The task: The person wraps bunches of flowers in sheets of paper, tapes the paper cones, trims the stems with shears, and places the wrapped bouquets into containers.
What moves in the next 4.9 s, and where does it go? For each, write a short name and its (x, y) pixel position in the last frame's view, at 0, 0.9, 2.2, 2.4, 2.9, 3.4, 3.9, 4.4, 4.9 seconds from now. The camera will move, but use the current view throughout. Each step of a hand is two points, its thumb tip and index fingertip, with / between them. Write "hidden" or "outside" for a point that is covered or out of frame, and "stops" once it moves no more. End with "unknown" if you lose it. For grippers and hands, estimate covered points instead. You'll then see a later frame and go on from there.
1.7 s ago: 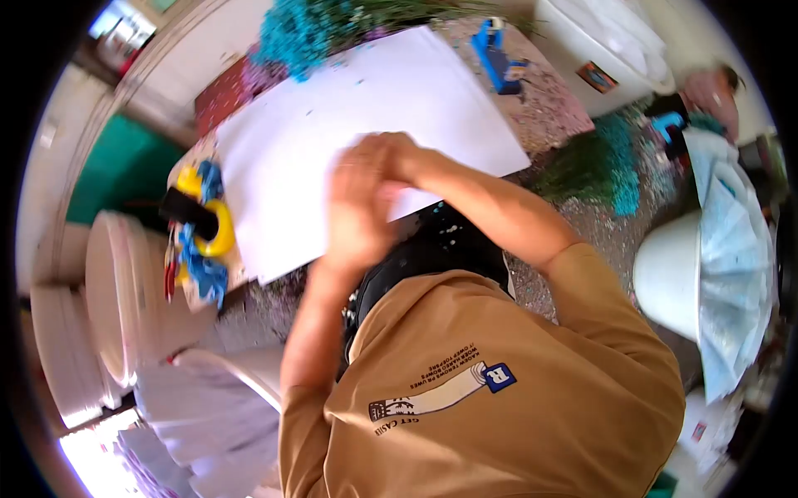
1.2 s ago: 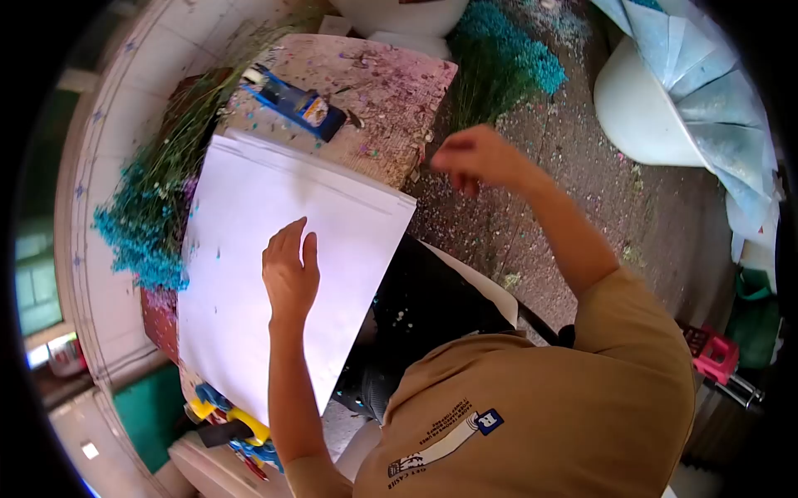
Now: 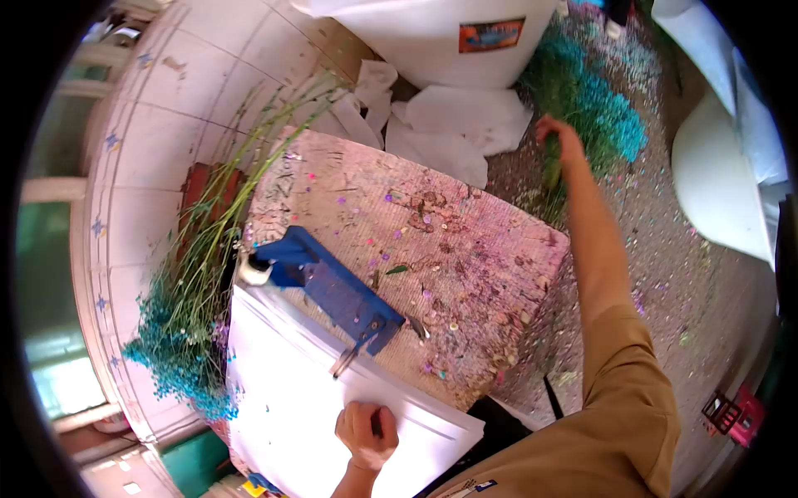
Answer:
bunch of blue baby's breath flowers: (557, 100) hidden outside outside outside outside outside outside outside
left hand: (383, 409)/(380, 412) (425, 497)/(400, 491) outside outside outside outside outside outside outside
right hand: (545, 117)/(542, 123) outside (295, 495)/(278, 486) outside outside outside/(244, 486) outside (415, 492)/(407, 489) (428, 455)/(413, 456)

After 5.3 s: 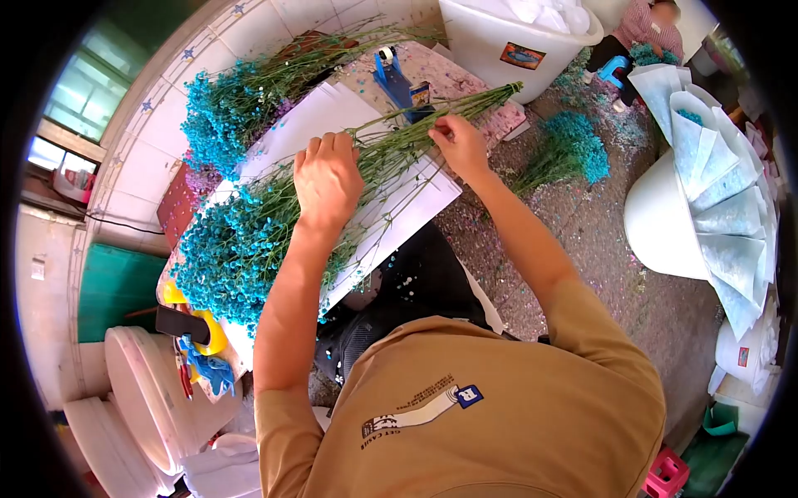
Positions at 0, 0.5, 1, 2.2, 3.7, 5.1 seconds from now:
bunch of blue baby's breath flowers: (293, 212) (294, 203) (281, 234) (311, 214) hidden (395, 142)
left hand: (354, 150)/(349, 152) (370, 150)/(377, 132) (426, 143)/(420, 135) (468, 152)/(463, 152) unknown
right hand: (435, 133)/(439, 121) (430, 127)/(432, 123) (477, 103)/(478, 97) (539, 70)/(537, 74) unknown

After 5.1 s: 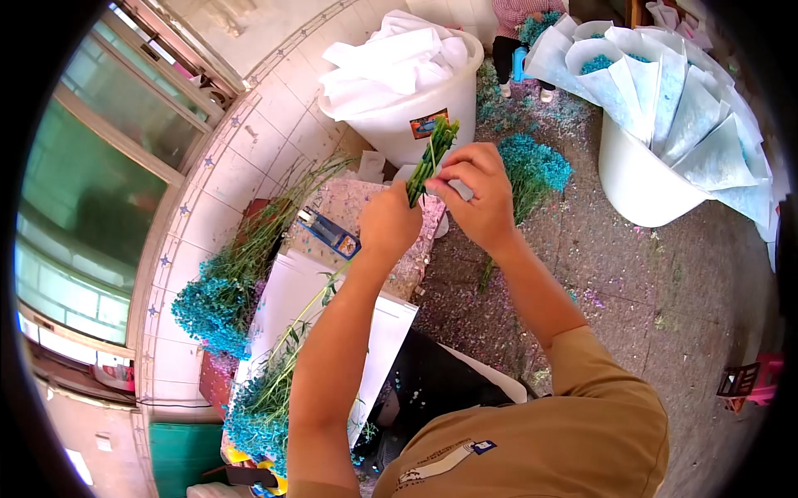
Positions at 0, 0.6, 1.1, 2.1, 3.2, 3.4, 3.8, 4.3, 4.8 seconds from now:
bunch of blue baby's breath flowers: (293, 355) (289, 350) (313, 345) (286, 346) (334, 367) (345, 357) (291, 419) (299, 453) (303, 440)
left hand: (415, 202)/(405, 198) (420, 197)/(409, 182) (449, 216)/(446, 200) (420, 186)/(414, 177) (441, 397)/(436, 363) (380, 443)/(382, 424) (328, 467)/(346, 442) (321, 459)/(318, 439) (330, 466)/(337, 461)
right hand: (442, 176)/(452, 170) (447, 135)/(446, 151) (446, 117)/(447, 113) (500, 118)/(498, 101) (445, 183)/(458, 197) (420, 188)/(449, 190) (223, 341)/(249, 325) (284, 469)/(268, 439) (301, 428)/(282, 422)

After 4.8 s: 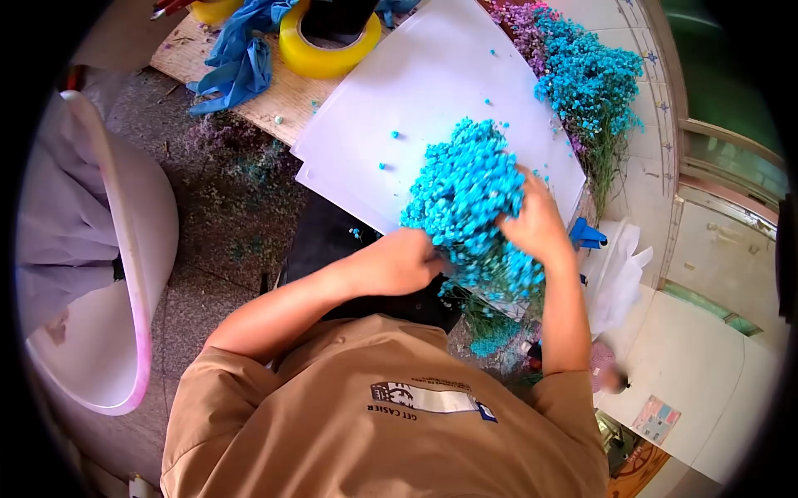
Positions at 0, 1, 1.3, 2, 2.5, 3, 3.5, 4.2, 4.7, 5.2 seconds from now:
bunch of blue baby's breath flowers: (480, 214) (479, 229) (477, 230) (501, 207) (481, 255) (525, 326) (529, 369) (658, 403) (466, 227) (465, 222)
white sheet of wrapping paper: (436, 131) (436, 131) (436, 131) (436, 131) (437, 134) (454, 167) (553, 181) (506, 225) (496, 216) (501, 207)
left hand: (442, 267)/(434, 264) (423, 194)/(422, 191) (457, 198)/(460, 192) (334, 164)/(347, 138) (295, 163)/(300, 140) (371, 270)/(413, 251) (593, 224)/(590, 224) (473, 310)/(487, 299) (448, 308)/(452, 297) (427, 300)/(425, 292)
right hand: (495, 213)/(503, 168) (456, 248)/(505, 177) (455, 251)/(503, 177) (500, 206)/(511, 154) (484, 260)/(493, 219) (538, 340)/(566, 298) (546, 384)/(554, 372) (644, 423)/(663, 425) (467, 233)/(494, 178) (467, 221)/(480, 176)

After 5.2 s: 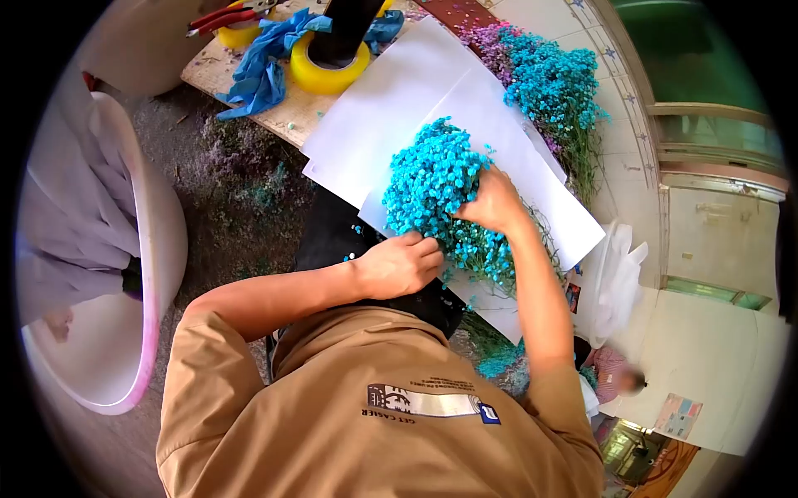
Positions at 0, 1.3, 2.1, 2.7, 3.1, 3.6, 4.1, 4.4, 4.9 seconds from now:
bunch of blue baby's breath flowers: (451, 205) (491, 238) (510, 283) (517, 255) (528, 213) hidden hidden hidden hidden
white sheet of wrapping paper: (480, 187) (528, 211) (551, 284) (525, 264) (522, 245) (525, 211) (527, 213) (519, 215) (520, 209)
left hand: (423, 277)/(422, 269) (462, 239)/(463, 224) (466, 239)/(468, 231) (468, 209)/(468, 199) (484, 181)/(475, 170) (461, 190)/(515, 175) (466, 183)/(510, 169) (462, 192)/(497, 177) (474, 191)/(489, 175)
right hand: (452, 203)/(459, 165) (450, 212)/(440, 192) (530, 370)/(517, 374) (571, 360)/(566, 363) (484, 255)/(525, 197) (508, 221)/(541, 177) (513, 243)/(531, 188) (503, 255)/(519, 203) (515, 250)/(510, 204)

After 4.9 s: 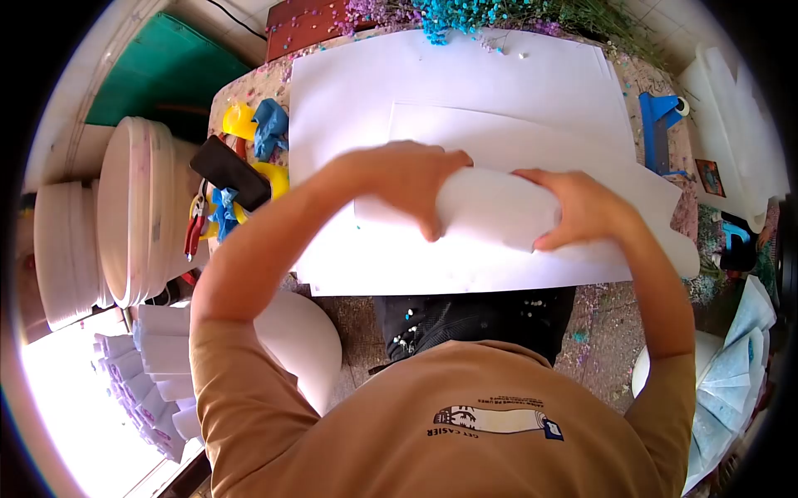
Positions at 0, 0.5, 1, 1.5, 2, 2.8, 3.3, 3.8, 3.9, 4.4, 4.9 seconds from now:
white sheet of wrapping paper: (505, 205) (527, 165) (576, 224) (585, 235) (541, 222) (496, 273) (504, 281) (499, 286) (501, 291) (525, 256) (523, 250)
left hand: (430, 230)/(460, 173) (446, 185)/(474, 126) (436, 221)/(444, 161) (435, 240)/(450, 169) (441, 225)/(451, 175) (482, 301)/(479, 243) (484, 301)/(480, 244) (485, 300)/(475, 240) stops
right hand: (547, 247)/(518, 180) (548, 202)/(538, 121) (540, 237)/(516, 176) (540, 256)/(516, 180) (536, 218)/(514, 190) (528, 288)/(505, 201) (525, 286)/(500, 203) (515, 304)/(503, 230) (508, 336)/(507, 299) (600, 278)/(616, 240) (605, 269)/(612, 243)

